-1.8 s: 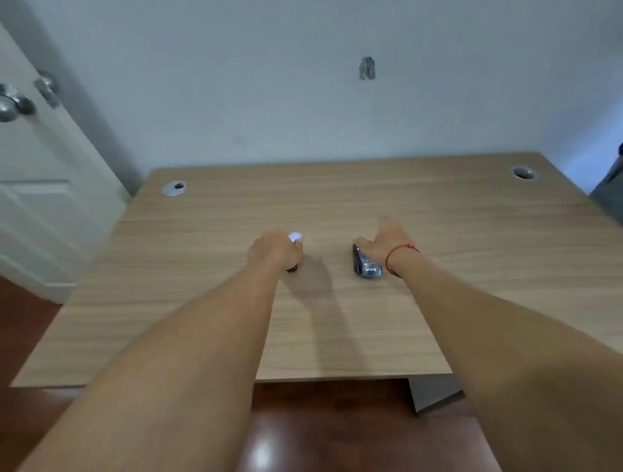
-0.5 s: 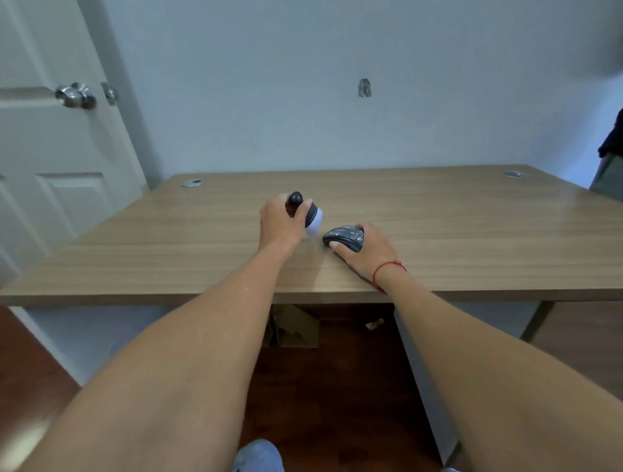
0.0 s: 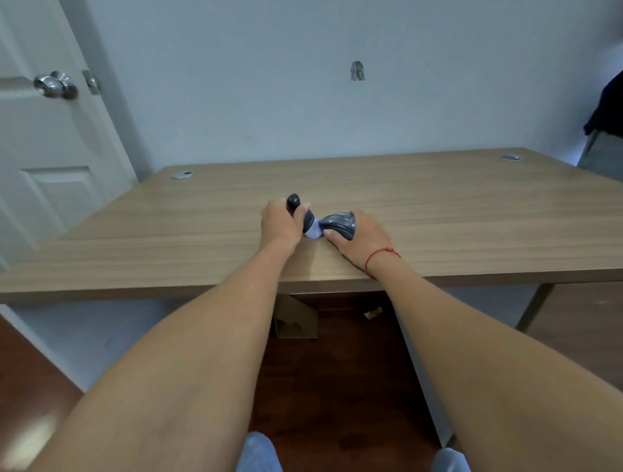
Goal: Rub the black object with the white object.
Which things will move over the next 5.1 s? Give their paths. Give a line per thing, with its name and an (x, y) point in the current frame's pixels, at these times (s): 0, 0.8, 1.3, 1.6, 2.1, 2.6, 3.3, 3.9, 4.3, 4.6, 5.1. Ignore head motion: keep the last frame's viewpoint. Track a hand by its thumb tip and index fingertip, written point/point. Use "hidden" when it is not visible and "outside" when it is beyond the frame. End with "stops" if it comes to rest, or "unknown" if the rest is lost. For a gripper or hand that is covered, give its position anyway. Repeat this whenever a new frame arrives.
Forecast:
black-handled brush with white bristles: (307, 219) (313, 199) (321, 201) (311, 216) (309, 217) (310, 218) (312, 205) (302, 208) (310, 207) (306, 202) (323, 211)
left hand: (307, 201)/(297, 218) (307, 178)/(303, 200) (318, 179)/(309, 204) (313, 199)/(305, 217) (307, 202)/(301, 220) (309, 204)/(302, 223) (305, 186)/(301, 208) (304, 195)/(296, 214) (312, 191)/(299, 204) (310, 195)/(305, 209) (316, 194)/(312, 214)

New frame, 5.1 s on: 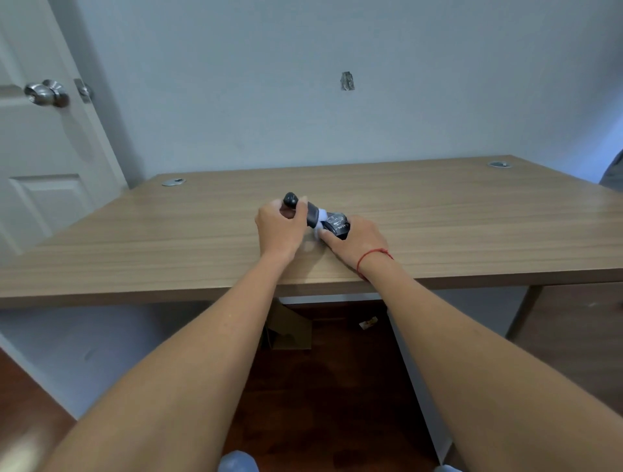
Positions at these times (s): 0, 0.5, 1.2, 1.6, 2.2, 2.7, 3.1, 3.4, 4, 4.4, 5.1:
black-handled brush with white bristles: (310, 213) (304, 221) (307, 224) (305, 219) (308, 220) (299, 218) (305, 221) (309, 223) (309, 222) (296, 208) (302, 215)
left hand: (302, 197)/(299, 216) (297, 203)/(298, 218) (301, 208)/(303, 219) (300, 205)/(299, 213) (304, 207)/(305, 216) (296, 204)/(294, 210) (304, 205)/(302, 213) (304, 208)/(303, 222) (304, 209)/(304, 218) (287, 191)/(288, 207) (304, 199)/(293, 212)
right hand: (319, 226)/(337, 233) (327, 219)/(334, 228) (331, 218)/(337, 229) (332, 218)/(337, 227) (333, 218)/(339, 227) (331, 218)/(337, 225) (329, 218)/(336, 227) (329, 218)/(337, 227) (329, 219)/(338, 230) (311, 228)/(333, 233) (319, 233)/(338, 232)

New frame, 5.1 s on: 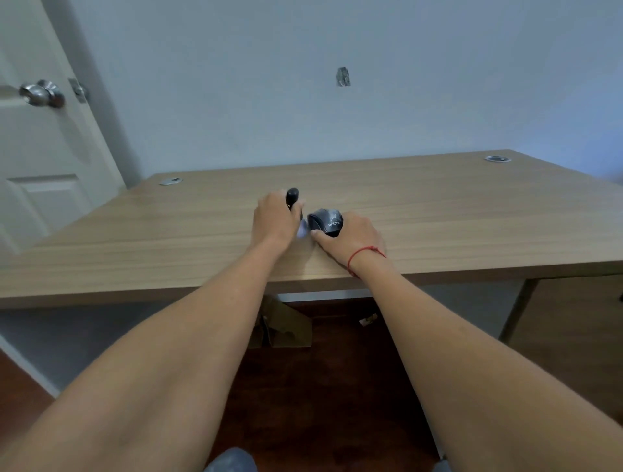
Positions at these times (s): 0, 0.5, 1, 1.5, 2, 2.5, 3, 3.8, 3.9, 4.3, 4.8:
black-handled brush with white bristles: (297, 211) (306, 199) (302, 207) (302, 202) (304, 192) (291, 210) (296, 206) (291, 210) (294, 208) (304, 211) (308, 207)
left hand: (299, 195)/(289, 208) (302, 185)/(296, 202) (299, 189)/(293, 205) (300, 184)/(290, 198) (300, 178)/(294, 192) (290, 195)/(284, 206) (290, 193)/(287, 205) (294, 194)/(287, 209) (291, 187)/(284, 207) (299, 188)/(291, 210) (307, 188)/(298, 205)
right hand: (314, 229)/(334, 227) (317, 228)/(334, 226) (316, 227)/(334, 224) (316, 230)/(335, 225) (313, 225)/(335, 216) (319, 228)/(340, 207) (332, 208)/(357, 215) (330, 208)/(340, 217) stops

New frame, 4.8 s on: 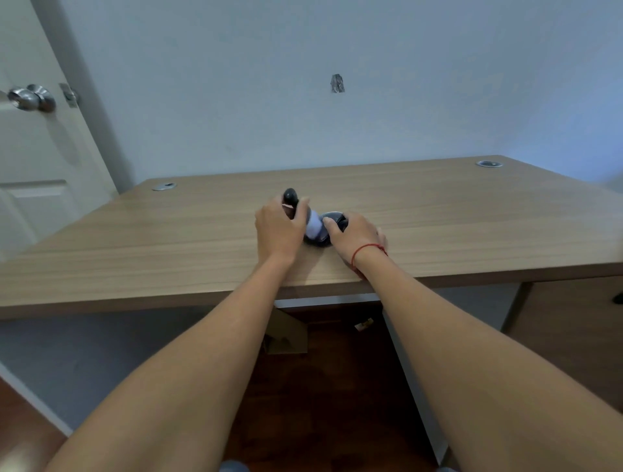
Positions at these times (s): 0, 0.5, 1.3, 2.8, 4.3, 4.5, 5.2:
black-handled brush with white bristles: (305, 213) (297, 207) (315, 200) (307, 220) (299, 215) (305, 213) (291, 216)
left hand: (304, 194)/(295, 212) (295, 195)/(286, 214) (315, 184)/(306, 202) (313, 200)/(300, 216) (304, 193)/(289, 210) (303, 192)/(290, 211) (297, 194)/(282, 209)
right hand: (329, 216)/(335, 223) (329, 217)/(335, 224) (313, 230)/(332, 230) (338, 216)/(333, 212) (316, 243)/(330, 227) (313, 244)/(327, 224) (310, 246)/(327, 218)

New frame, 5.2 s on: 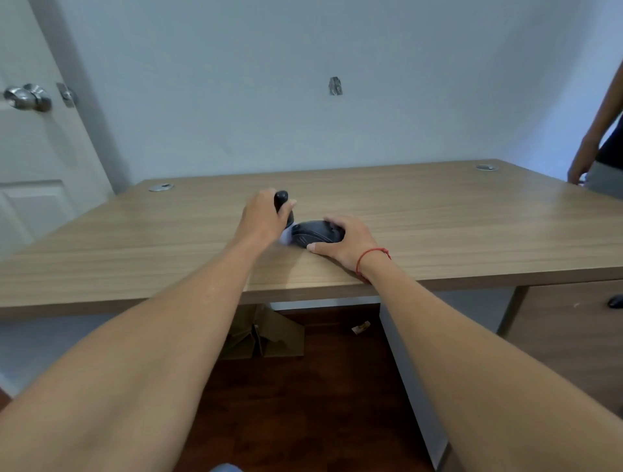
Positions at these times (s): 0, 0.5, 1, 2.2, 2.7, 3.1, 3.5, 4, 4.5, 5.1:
black-handled brush with white bristles: (287, 217) (304, 204) (288, 221) (311, 209) (303, 207) (312, 208) (301, 215) (308, 204) (295, 218) (291, 221)
left hand: (293, 195)/(278, 209) (307, 186)/(289, 200) (294, 201)/(279, 214) (315, 188)/(296, 204) (309, 188)/(289, 208) (317, 187)/(303, 203) (309, 198)/(296, 211) (313, 188)/(301, 203) (290, 197)/(287, 214) (284, 193)/(284, 216)
right hand: (306, 247)/(323, 219) (298, 234)/(316, 228) (318, 224)/(327, 222) (303, 231)/(340, 211) (303, 234)/(336, 212) (304, 234)/(332, 212) (300, 238)/(331, 210) (301, 237)/(329, 212) (323, 221)/(316, 222) (326, 218)/(320, 235)

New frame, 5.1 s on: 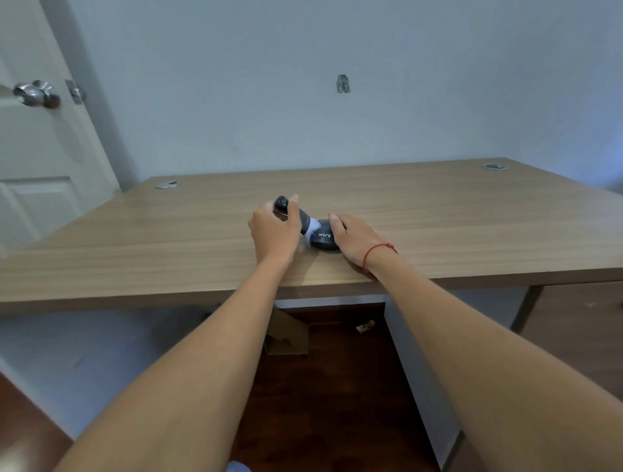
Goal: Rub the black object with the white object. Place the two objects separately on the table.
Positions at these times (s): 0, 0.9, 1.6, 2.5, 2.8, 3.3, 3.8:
black-handled brush with white bristles: (301, 219) (319, 194) (337, 205) (342, 212) (344, 209) (292, 211) (302, 212)
black computer mouse: (325, 236) (329, 232) (331, 238) (329, 241) (329, 241) (329, 229) (341, 210)
left hand: (294, 191)/(293, 214) (321, 172)/(314, 187) (351, 191)/(345, 193) (355, 201)/(349, 203) (356, 198)/(351, 201) (297, 212)/(297, 217) (315, 221)/(307, 222)
right hand: (336, 217)/(329, 234) (304, 239)/(332, 220) (312, 246)/(329, 223) (314, 245)/(336, 210) (315, 245)/(336, 212) (317, 240)/(336, 210) (335, 211)/(345, 204)

